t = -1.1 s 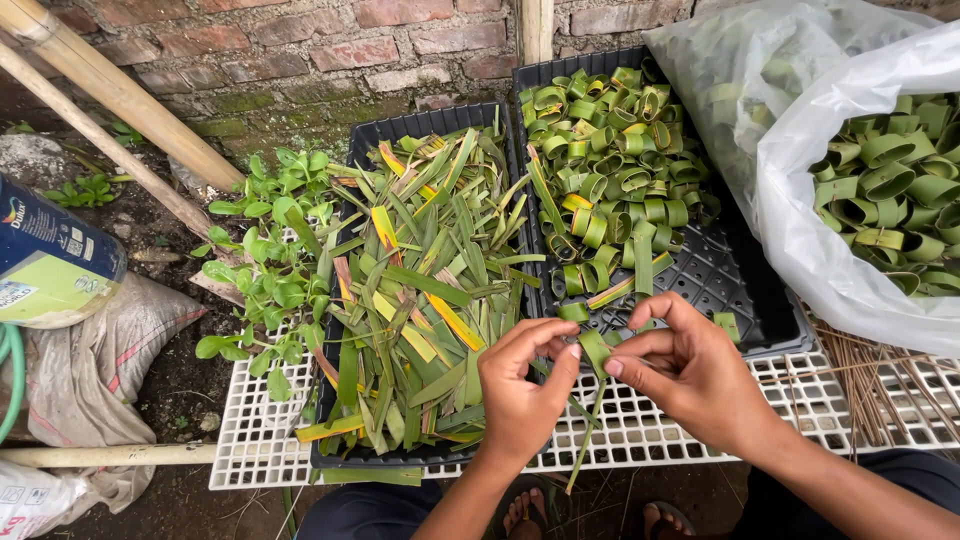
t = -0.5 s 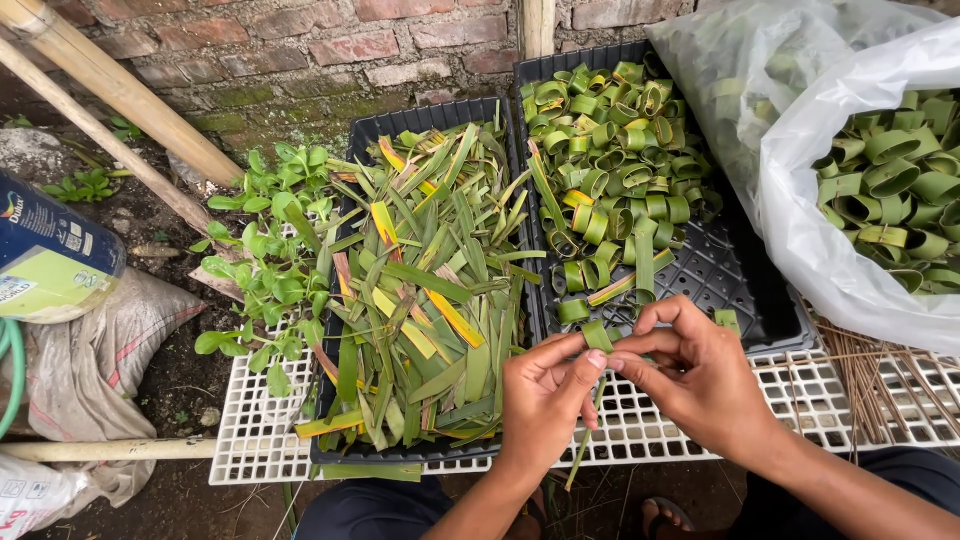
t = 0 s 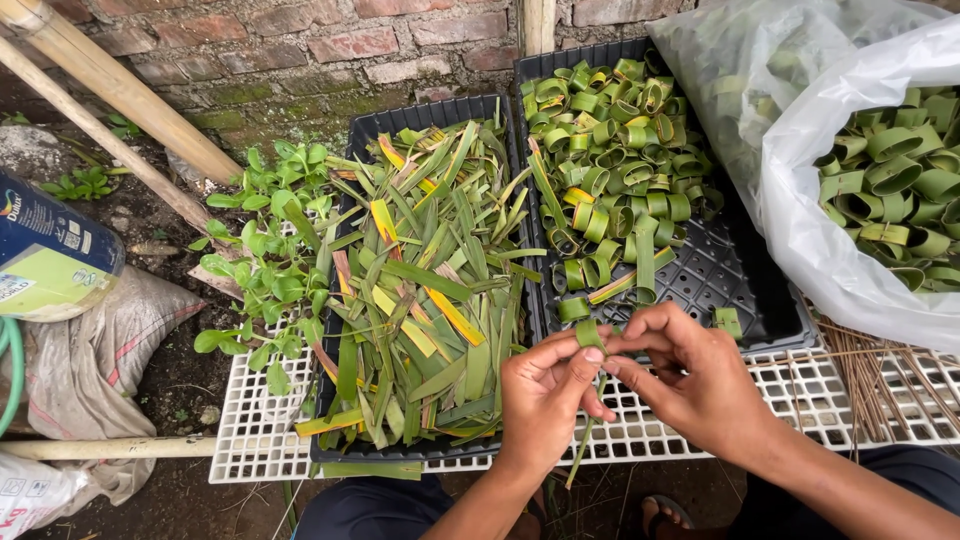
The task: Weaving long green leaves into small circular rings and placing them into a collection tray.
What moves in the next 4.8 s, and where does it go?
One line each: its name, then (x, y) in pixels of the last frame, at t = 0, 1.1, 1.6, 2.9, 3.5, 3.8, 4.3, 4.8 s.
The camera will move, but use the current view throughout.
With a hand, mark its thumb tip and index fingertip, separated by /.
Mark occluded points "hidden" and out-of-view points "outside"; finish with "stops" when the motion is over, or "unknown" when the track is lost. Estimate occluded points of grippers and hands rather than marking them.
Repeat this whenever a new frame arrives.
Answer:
thin brown stick: hidden (617, 347) (620, 347) (715, 348) (736, 347) (737, 348) (747, 342) (757, 340)
left hand: (599, 354)/(607, 340) (608, 354)/(611, 330) (610, 354)/(606, 327) (588, 350)/(598, 320) (596, 357)/(602, 334) (596, 359)/(603, 354) (602, 363)/(609, 354) (599, 363)/(599, 342)
right hand: (609, 371)/(623, 343) (633, 360)/(622, 346) (626, 360)/(636, 363) (617, 343)/(609, 343) (618, 345)/(609, 344) (612, 350)/(604, 353) (617, 361)/(605, 351) (620, 345)/(616, 348)

